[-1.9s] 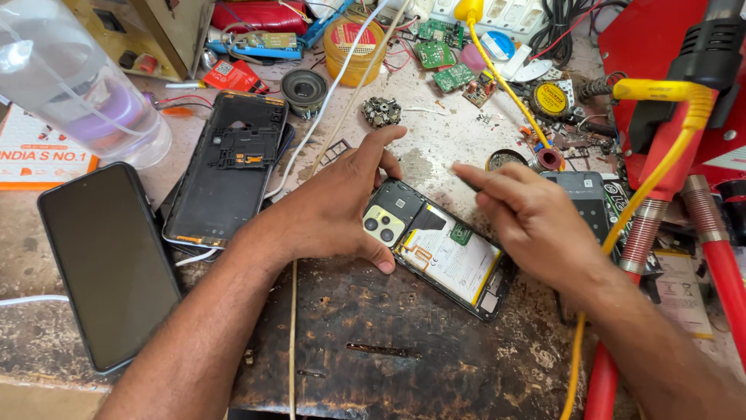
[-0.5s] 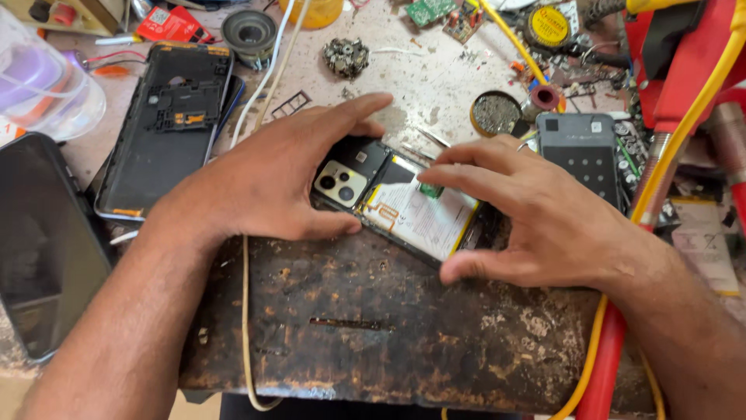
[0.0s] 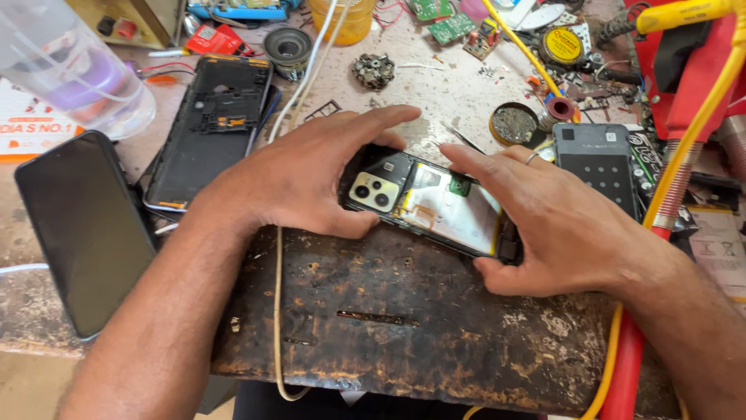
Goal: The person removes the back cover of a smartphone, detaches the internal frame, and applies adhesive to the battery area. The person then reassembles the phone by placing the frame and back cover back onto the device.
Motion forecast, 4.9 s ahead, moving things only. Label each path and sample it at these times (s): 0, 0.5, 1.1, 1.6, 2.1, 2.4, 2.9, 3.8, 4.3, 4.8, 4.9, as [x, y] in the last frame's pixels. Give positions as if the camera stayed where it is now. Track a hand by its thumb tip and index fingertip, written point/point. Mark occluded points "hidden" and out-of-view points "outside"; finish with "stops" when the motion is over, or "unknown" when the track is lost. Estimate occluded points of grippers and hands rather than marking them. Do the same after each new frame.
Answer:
opened smartphone with exposed battery: [429, 207] [435, 210] [436, 214] [434, 212] [434, 211] [434, 211] [433, 214] [458, 176] [460, 172] [457, 181] [455, 187]
left hand: [366, 222]/[413, 105] [368, 227]/[418, 107] [370, 233]/[417, 165] [365, 238]/[401, 218] [374, 236]/[405, 197] [370, 239]/[404, 221] [374, 205]/[391, 151] [395, 191]/[424, 141] [399, 180]/[414, 141] [393, 186]/[416, 149] [389, 195]/[415, 159]
right hand: [482, 264]/[449, 139] [490, 271]/[432, 203] [485, 271]/[423, 225] [488, 272]/[426, 225] [489, 271]/[426, 222] [487, 272]/[423, 225] [493, 272]/[425, 229] [528, 191]/[497, 155] [516, 181]/[511, 153] [505, 202]/[497, 167] [498, 208]/[489, 173]

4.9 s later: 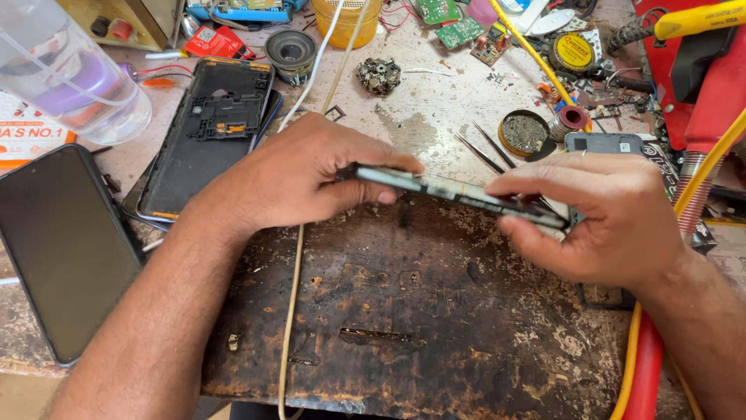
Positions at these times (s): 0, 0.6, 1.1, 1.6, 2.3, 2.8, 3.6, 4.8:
opened smartphone with exposed battery: [462, 196] [432, 208] [447, 201] [465, 225] [481, 245] stops
left hand: [394, 204]/[420, 167] [368, 245]/[414, 138] [397, 229]/[412, 92] [414, 186]/[416, 167] [439, 206]/[442, 182] [448, 210]/[444, 175] stops
right hand: [505, 218]/[497, 182] [477, 263]/[460, 215] [500, 269]/[464, 151] [518, 213]/[432, 230] [515, 219]/[435, 238] [520, 209]/[442, 240] [521, 208]/[442, 251] [521, 210]/[443, 250]

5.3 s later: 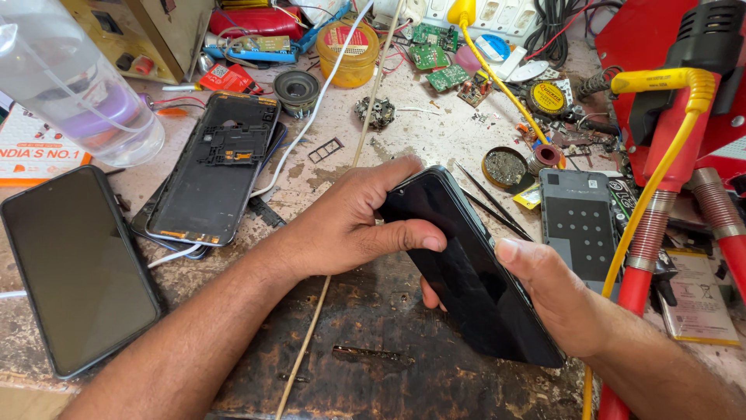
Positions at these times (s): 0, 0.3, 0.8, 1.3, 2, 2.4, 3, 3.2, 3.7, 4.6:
opened smartphone with exposed battery: [472, 267] [472, 266] [471, 267] [471, 267] [470, 267] [470, 267] [470, 267] [469, 267] [458, 251] [414, 240]
left hand: [439, 245]/[439, 203] [439, 248]/[438, 202] [437, 248]/[440, 201] [437, 250]/[441, 202] [438, 250]/[440, 202] [438, 249]/[442, 197] [437, 250]/[440, 199] [438, 251]/[442, 198] [421, 228]/[422, 199] [350, 193]/[388, 156]
right hand: [504, 237]/[434, 270] [503, 239]/[433, 276] [503, 239]/[431, 274] [502, 237]/[434, 273] [500, 241]/[434, 273] [499, 240]/[433, 271] [499, 240]/[435, 276] [500, 239]/[434, 275] [493, 286]/[430, 263] [428, 296]/[457, 159]

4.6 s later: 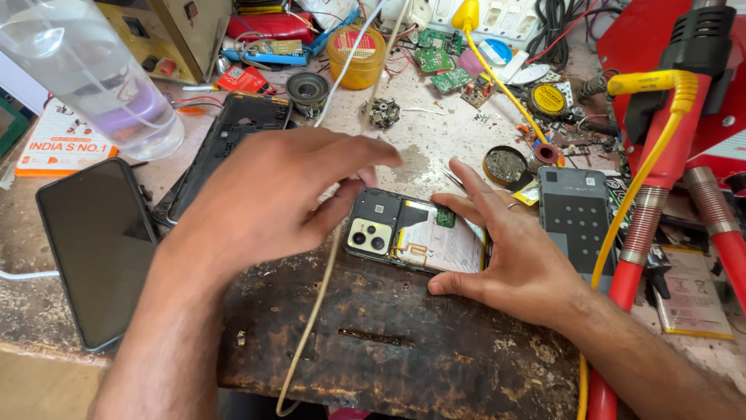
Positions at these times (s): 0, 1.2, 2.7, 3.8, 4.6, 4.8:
green precision screwdriver: hidden hidden hidden hidden [148, 383] [405, 271]
left hand: [356, 187]/[393, 153] [97, 321]/[74, 347] [57, 312]/[52, 318] [91, 308]/[77, 309] [103, 354]/[63, 347] [414, 290]/[402, 265]
right hand: [430, 290]/[460, 158] [431, 285]/[433, 195] [434, 279]/[432, 194] [427, 273]/[427, 189] [468, 220]/[461, 190] [451, 324]/[425, 252]

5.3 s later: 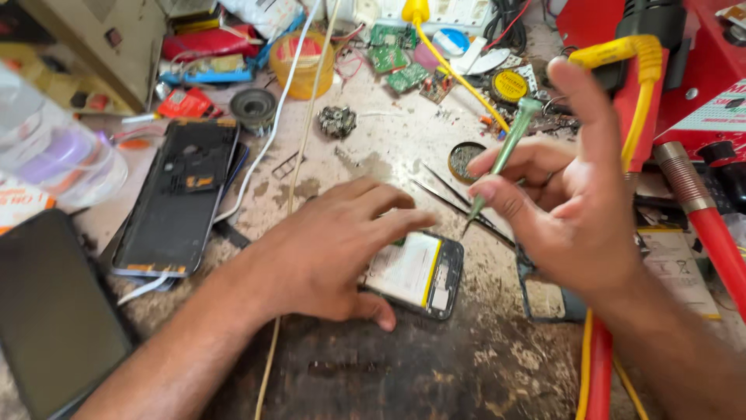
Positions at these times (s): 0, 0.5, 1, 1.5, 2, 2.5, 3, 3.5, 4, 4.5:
green precision screwdriver: [501, 161] [484, 197] [484, 206] [475, 211] [476, 227] [475, 219] [481, 217] [500, 187] [496, 208] [495, 198]
left hand: [393, 325]/[431, 202] [386, 323]/[399, 154] [390, 324]/[409, 169] stops
right hand: [487, 190]/[559, 77] [470, 229]/[505, 144] [460, 233]/[496, 166] [465, 238]/[479, 182] [479, 238]/[479, 194] [489, 224]/[478, 185] [482, 222]/[479, 181] [501, 196]/[509, 131] [480, 206]/[498, 175] [510, 208]/[494, 164]

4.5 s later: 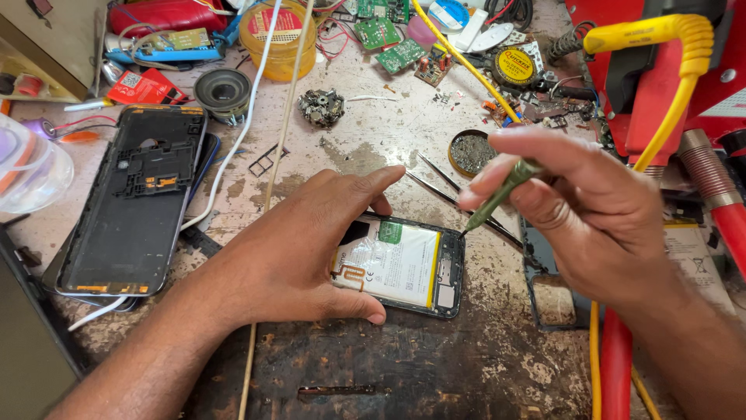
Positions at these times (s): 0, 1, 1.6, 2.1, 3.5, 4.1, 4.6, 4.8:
green precision screwdriver: [501, 194] [493, 203] [496, 215] [495, 208] [487, 233] [481, 236] [476, 239] [472, 240]
right hand: [518, 205]/[500, 156] [518, 210]/[501, 177] [483, 237]/[484, 174] [508, 210]/[494, 155] [503, 234]/[477, 201] [481, 267]/[475, 220] [491, 224]/[485, 188] [491, 222]/[485, 187]

